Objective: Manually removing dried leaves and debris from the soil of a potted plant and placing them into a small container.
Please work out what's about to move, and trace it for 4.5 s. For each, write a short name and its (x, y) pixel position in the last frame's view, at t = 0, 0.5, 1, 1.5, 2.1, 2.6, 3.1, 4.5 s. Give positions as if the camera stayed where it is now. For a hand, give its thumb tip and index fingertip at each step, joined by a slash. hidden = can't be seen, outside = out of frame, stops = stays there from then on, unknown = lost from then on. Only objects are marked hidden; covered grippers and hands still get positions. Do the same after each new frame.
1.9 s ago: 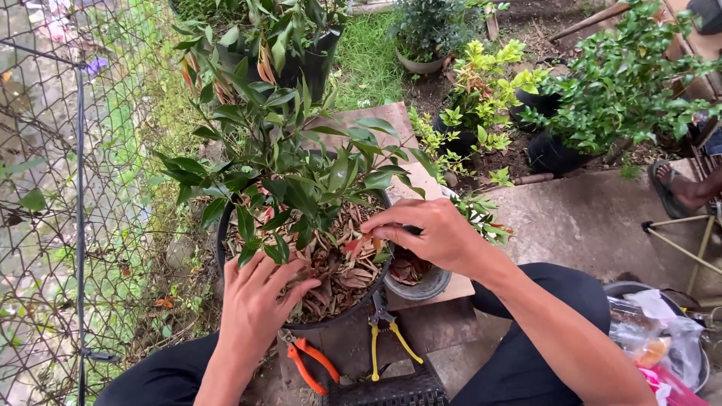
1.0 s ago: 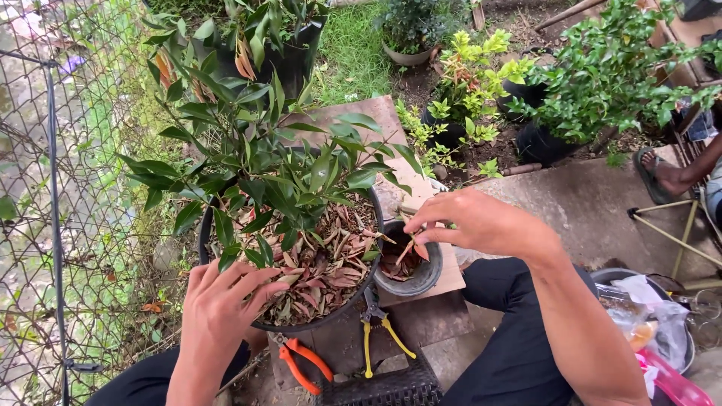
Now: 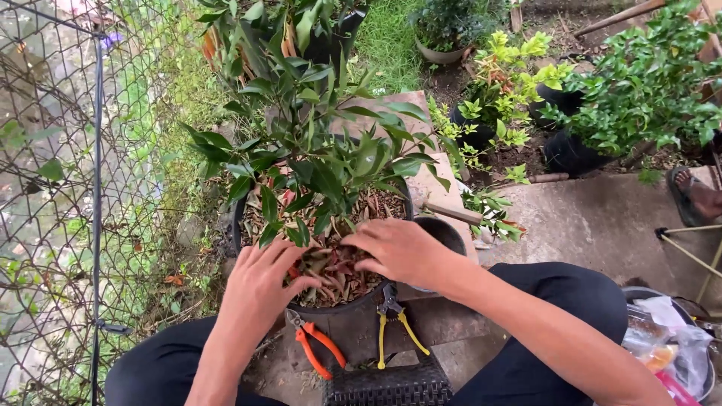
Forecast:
left hand: (319, 283)/(305, 249) (312, 263)/(294, 248) (300, 287)/(280, 239) (323, 265)/(310, 243) (317, 254)/(313, 246) (339, 268)/(324, 243) (342, 266)/(336, 252) (325, 260)/(325, 251)
right hand: (356, 268)/(346, 239) (345, 277)/(329, 258) (347, 252)/(339, 227) (348, 259)/(341, 226) (358, 245)/(357, 241) (360, 244)/(351, 241) (354, 246)/(342, 242) (359, 270)/(356, 240)

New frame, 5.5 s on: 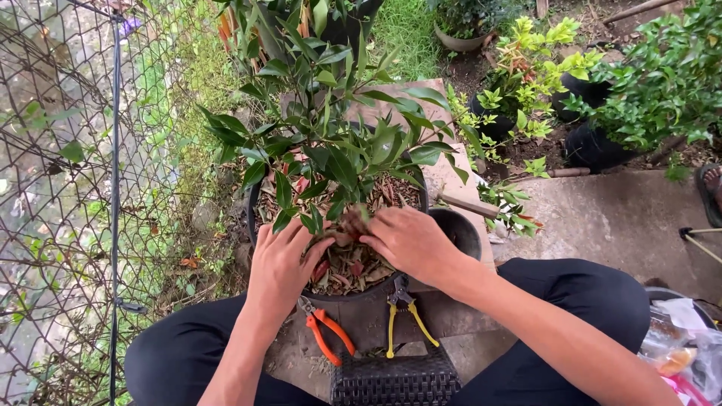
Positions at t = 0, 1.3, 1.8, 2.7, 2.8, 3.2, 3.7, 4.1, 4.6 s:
left hand: (327, 242)/(321, 228) (341, 256)/(336, 234) (355, 268)/(354, 246) (357, 266)/(362, 247) (350, 255)/(354, 242) (316, 234)/(316, 232) (293, 197)/(307, 179) (291, 215)/(298, 202) (349, 267)/(351, 227)
right hand: (362, 241)/(369, 227) (383, 226)/(379, 217) (372, 243)/(369, 234) (439, 218)/(429, 202) (405, 235)/(392, 213) (383, 211)/(386, 196) (352, 258)/(342, 236) (360, 240)/(363, 212) (360, 246)/(359, 224)

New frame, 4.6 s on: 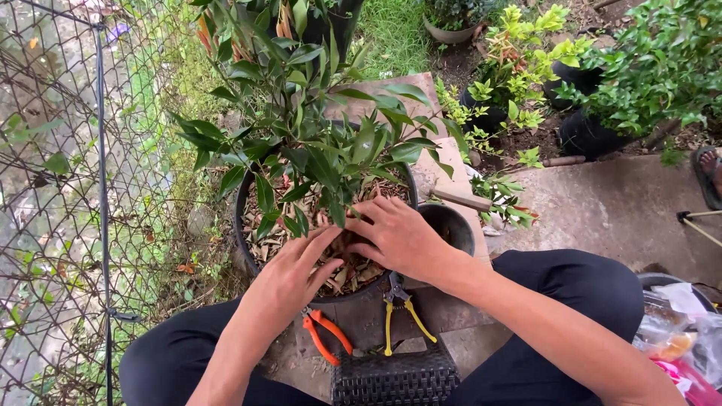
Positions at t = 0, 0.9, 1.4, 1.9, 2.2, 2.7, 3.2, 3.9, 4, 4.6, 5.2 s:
narrow tan dried leaf: hidden hidden hidden hidden hidden hidden hidden (444, 222) (454, 240) hidden hidden
left hand: (339, 269)/(339, 228) (312, 246)/(309, 218) (325, 282)/(298, 233) (322, 251)/(323, 221) (320, 245)/(320, 222) (342, 267)/(323, 232) (328, 249)/(312, 230) (329, 255)/(309, 236) (327, 258)/(299, 242) (309, 261)/(309, 242) (268, 263)/(266, 247)
right hand: (350, 246)/(348, 224) (368, 221)/(365, 206) (361, 238)/(358, 198) (358, 234)/(344, 218) (366, 225)/(339, 205) (365, 243)/(354, 226) (371, 224)/(359, 210) (434, 208)/(430, 216) (443, 226)/(442, 227) (352, 247)/(350, 224) (337, 282)/(330, 232)

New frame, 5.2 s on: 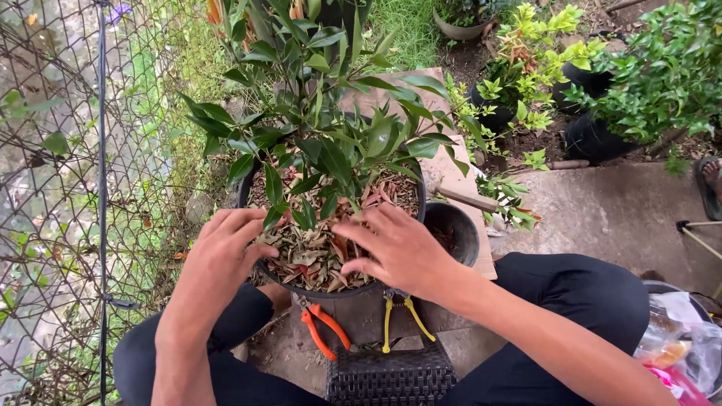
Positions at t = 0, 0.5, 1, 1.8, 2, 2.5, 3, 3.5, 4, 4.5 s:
thin dried leaf piece: hidden hidden hidden (354, 224) (356, 224) (376, 220) (445, 220) hidden hidden hidden
left hand: (272, 255)/(270, 239) (303, 271)/(302, 236) (323, 246)/(303, 239) (327, 239)/(326, 228) (327, 243)/(321, 232) (329, 245)/(321, 233) (327, 246)/(321, 233) (339, 258)/(330, 225) (319, 237)/(300, 234) (308, 232)/(301, 233)
right hand: (342, 277)/(337, 227) (357, 243)/(365, 205) (351, 241)/(358, 201) (372, 226)/(362, 216) (374, 224)/(365, 219) (391, 222)/(384, 212) (454, 220)/(457, 214) (359, 235)/(363, 215) (359, 226)/(371, 197) (365, 233)/(364, 211)

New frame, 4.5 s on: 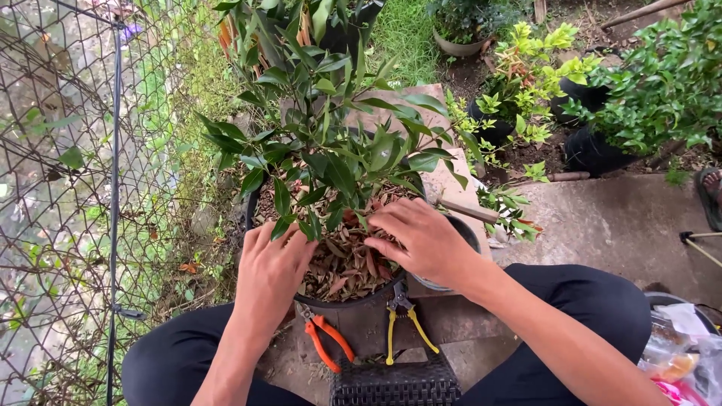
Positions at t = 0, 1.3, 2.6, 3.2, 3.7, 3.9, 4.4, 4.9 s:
left hand: (312, 243)/(306, 243) (335, 266)/(334, 245) (318, 256)/(313, 237) (324, 264)/(318, 238) (340, 265)/(309, 246) (335, 263)/(327, 240) (332, 255)/(304, 256) (332, 255)/(327, 239)
right hand: (369, 244)/(367, 223) (436, 232)/(426, 221) (358, 279)/(343, 219) (364, 263)/(364, 223) (376, 231)/(360, 216) (374, 259)/(381, 229) (383, 238)/(373, 232) (400, 226)/(387, 220)

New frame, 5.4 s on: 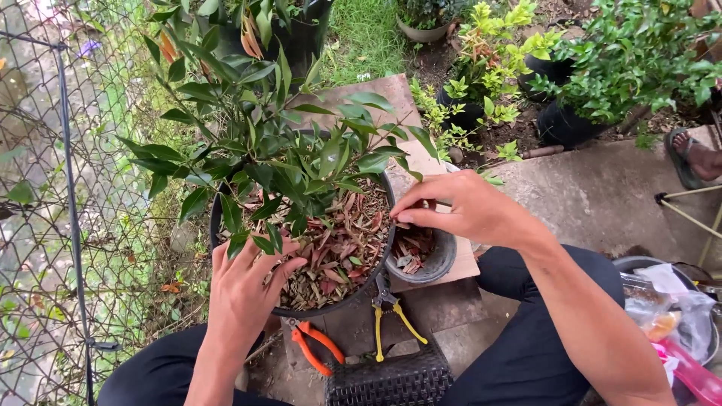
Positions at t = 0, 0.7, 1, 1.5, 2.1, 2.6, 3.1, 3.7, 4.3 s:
left hand: (301, 267)/(287, 254) (279, 259)/(268, 250) (246, 238)/(256, 205) (236, 227)/(243, 194) (316, 285)/(299, 236) (295, 273)/(278, 249) (296, 266)/(286, 243) (314, 270)/(306, 254) (309, 270)/(304, 251)
right hand: (404, 216)/(393, 217) (350, 230)/(340, 213) (309, 272)/(309, 230) (328, 235)/(328, 217) (334, 259)/(316, 229) (333, 246)/(340, 208) (344, 241)/(331, 232) (339, 245)/(342, 239) (359, 226)/(348, 221)

